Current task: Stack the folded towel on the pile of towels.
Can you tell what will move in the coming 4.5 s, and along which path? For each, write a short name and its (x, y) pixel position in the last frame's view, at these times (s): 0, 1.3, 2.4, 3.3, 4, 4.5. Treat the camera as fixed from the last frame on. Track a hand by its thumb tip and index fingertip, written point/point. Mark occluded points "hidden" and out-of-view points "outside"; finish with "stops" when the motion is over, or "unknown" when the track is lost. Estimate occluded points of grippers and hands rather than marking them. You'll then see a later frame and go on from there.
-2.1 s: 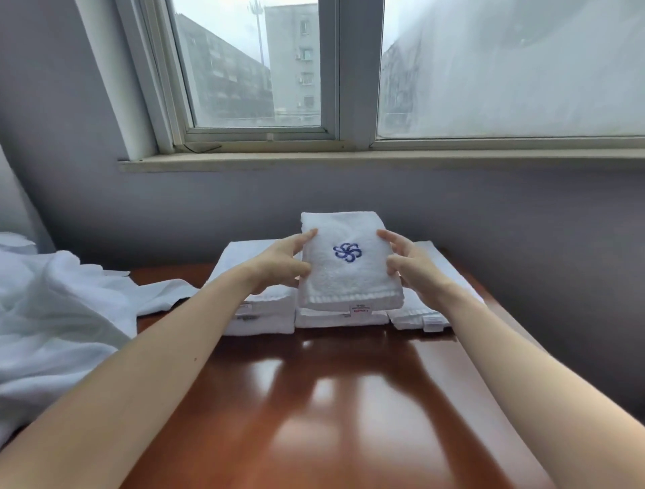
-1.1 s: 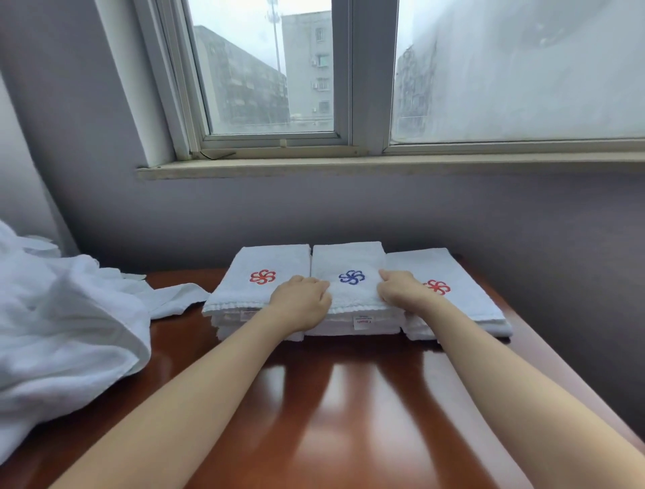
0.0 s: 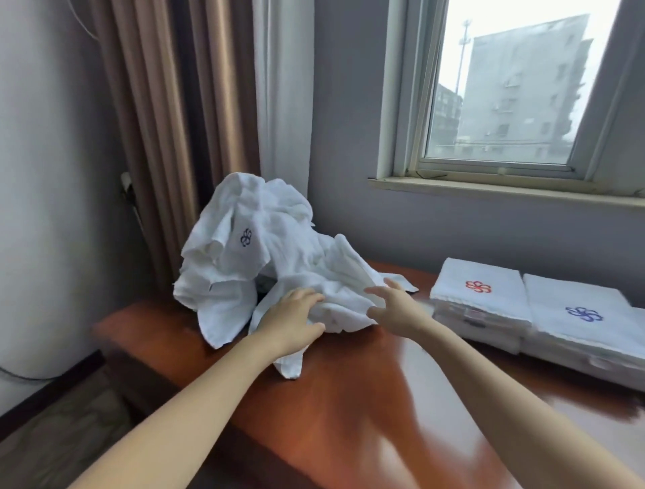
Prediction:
white towel with red flower: (321, 292) (334, 260) (547, 483) outside outside (543, 454)
left hand: (322, 323)/(325, 292) (323, 205)/(315, 210) (526, 414)/(495, 413) (644, 450)/outside (458, 357)/(461, 370) (411, 326)/(394, 334)
right hand: (372, 310)/(362, 288) (409, 131)/(404, 122) outside/(625, 416) outside (523, 381)/(516, 361) (470, 353)/(482, 375)

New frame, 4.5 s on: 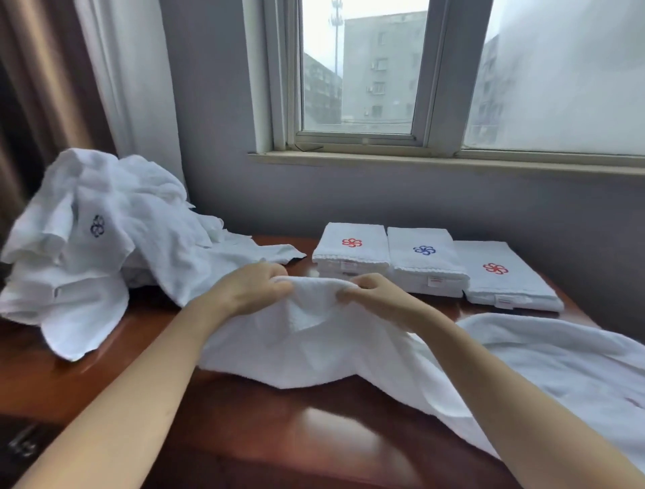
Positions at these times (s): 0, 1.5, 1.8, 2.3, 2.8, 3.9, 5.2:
white towel with red flower: (393, 358) (395, 356) (407, 360) (423, 376) (409, 413) (380, 367) (411, 352)
left hand: (286, 283)/(272, 295) (280, 246)/(281, 251) (304, 298)/(306, 279) (293, 324)/(271, 332) (392, 349)/(394, 351) (532, 377)/(526, 361) (509, 309)/(510, 310)
right hand: (336, 295)/(349, 312) (364, 276)/(361, 277) (343, 325)/(343, 300) (339, 333)/(357, 345) (465, 361)/(444, 361) outside (575, 327)/(571, 316)

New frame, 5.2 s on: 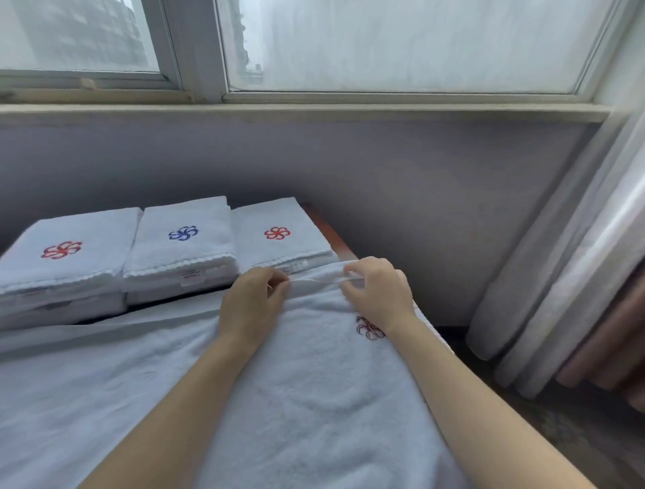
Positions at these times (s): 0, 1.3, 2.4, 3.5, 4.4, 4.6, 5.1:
white towel with red flower: (171, 388) (195, 488) (165, 460) (195, 452) outside outside outside
left hand: (284, 283)/(286, 283) (301, 347)/(287, 344) (328, 346)/(331, 319) outside outside outside outside
right hand: (346, 280)/(344, 268) (435, 287)/(409, 285) (349, 333)/(341, 305) (30, 391)/(50, 348) outside outside outside

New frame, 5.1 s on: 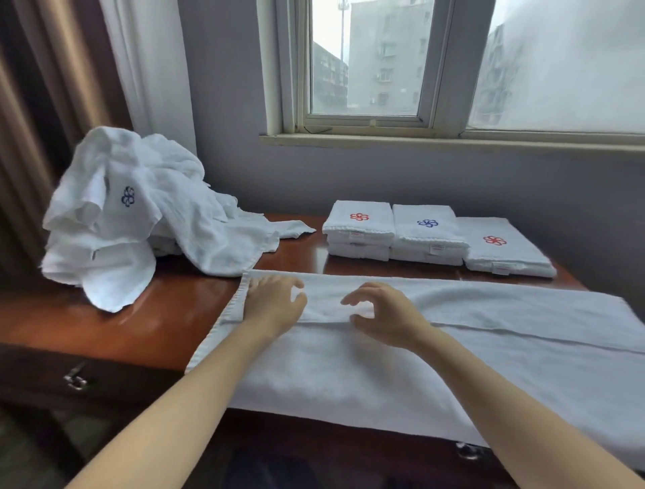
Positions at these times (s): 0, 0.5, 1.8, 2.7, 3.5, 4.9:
white towel with red flower: (413, 358) (416, 359) (408, 348) (402, 344) (395, 341) (407, 299)
left hand: (300, 292)/(302, 285) (389, 324)/(397, 300) (395, 298)/(381, 275) (296, 290)/(288, 275) (271, 305)/(277, 293) (264, 255)/(263, 262)
right hand: (353, 315)/(342, 306) (441, 319)/(429, 313) (428, 302)/(432, 281) (318, 297)/(312, 294) (311, 316)/(301, 303) (354, 254)/(355, 266)

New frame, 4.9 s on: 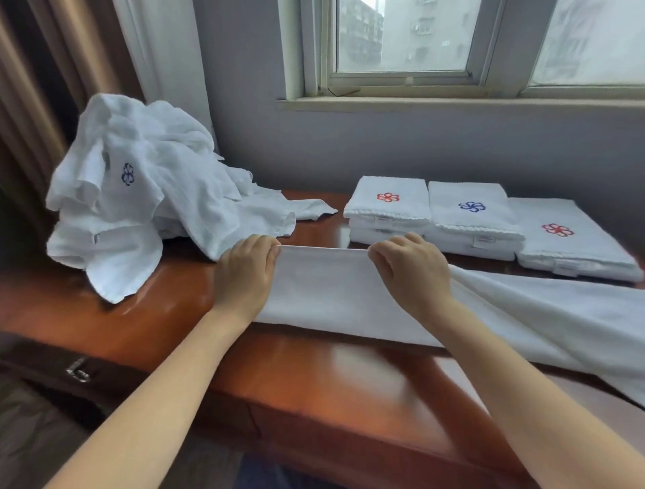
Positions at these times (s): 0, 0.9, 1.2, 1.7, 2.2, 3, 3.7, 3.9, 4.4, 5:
white towel with red flower: (443, 308) (396, 322) (339, 332) (349, 334) (336, 340) (363, 335) (379, 329) (394, 332) (405, 343) (395, 341)
left hand: (272, 246)/(271, 253) (301, 292)/(303, 267) (236, 305)/(243, 278) (301, 314)/(310, 284) (426, 364)/(450, 346) (477, 299)/(456, 302) (473, 307)/(484, 307) (506, 314)/(515, 302) (458, 316)/(464, 289) (260, 300)/(264, 279)
right hand: (379, 248)/(380, 262) (337, 274)/(336, 277) (278, 284)/(276, 287) (355, 321)/(347, 304) (477, 390)/(462, 363) (606, 332)/(580, 297) (498, 314)/(496, 288) (526, 317)/(522, 291) (510, 311)/(502, 281) (289, 312)/(290, 286)

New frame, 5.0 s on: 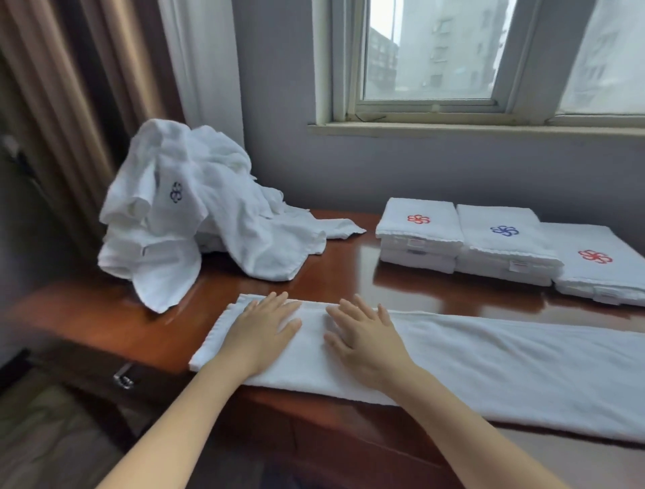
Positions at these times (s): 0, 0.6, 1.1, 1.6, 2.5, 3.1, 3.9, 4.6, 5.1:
white towel with red flower: (433, 363) (427, 363) (461, 369) (534, 373) (476, 357) (438, 346) (413, 340) (429, 347) (393, 324)
left hand: (297, 316)/(300, 295) (261, 302)/(252, 304) (310, 270)/(312, 253) (456, 274)/(465, 261) (416, 338)/(399, 294) (422, 323)/(403, 291) (550, 355)/(546, 321) (563, 259)/(588, 288) (382, 256)/(390, 256)
right hand: (327, 329)/(327, 303) (320, 334)/(322, 304) (329, 305)/(325, 289) (491, 326)/(479, 311) (424, 331)/(426, 302) (459, 327)/(458, 304) (578, 336)/(593, 320) (562, 284)/(605, 236) (462, 252)/(458, 203)

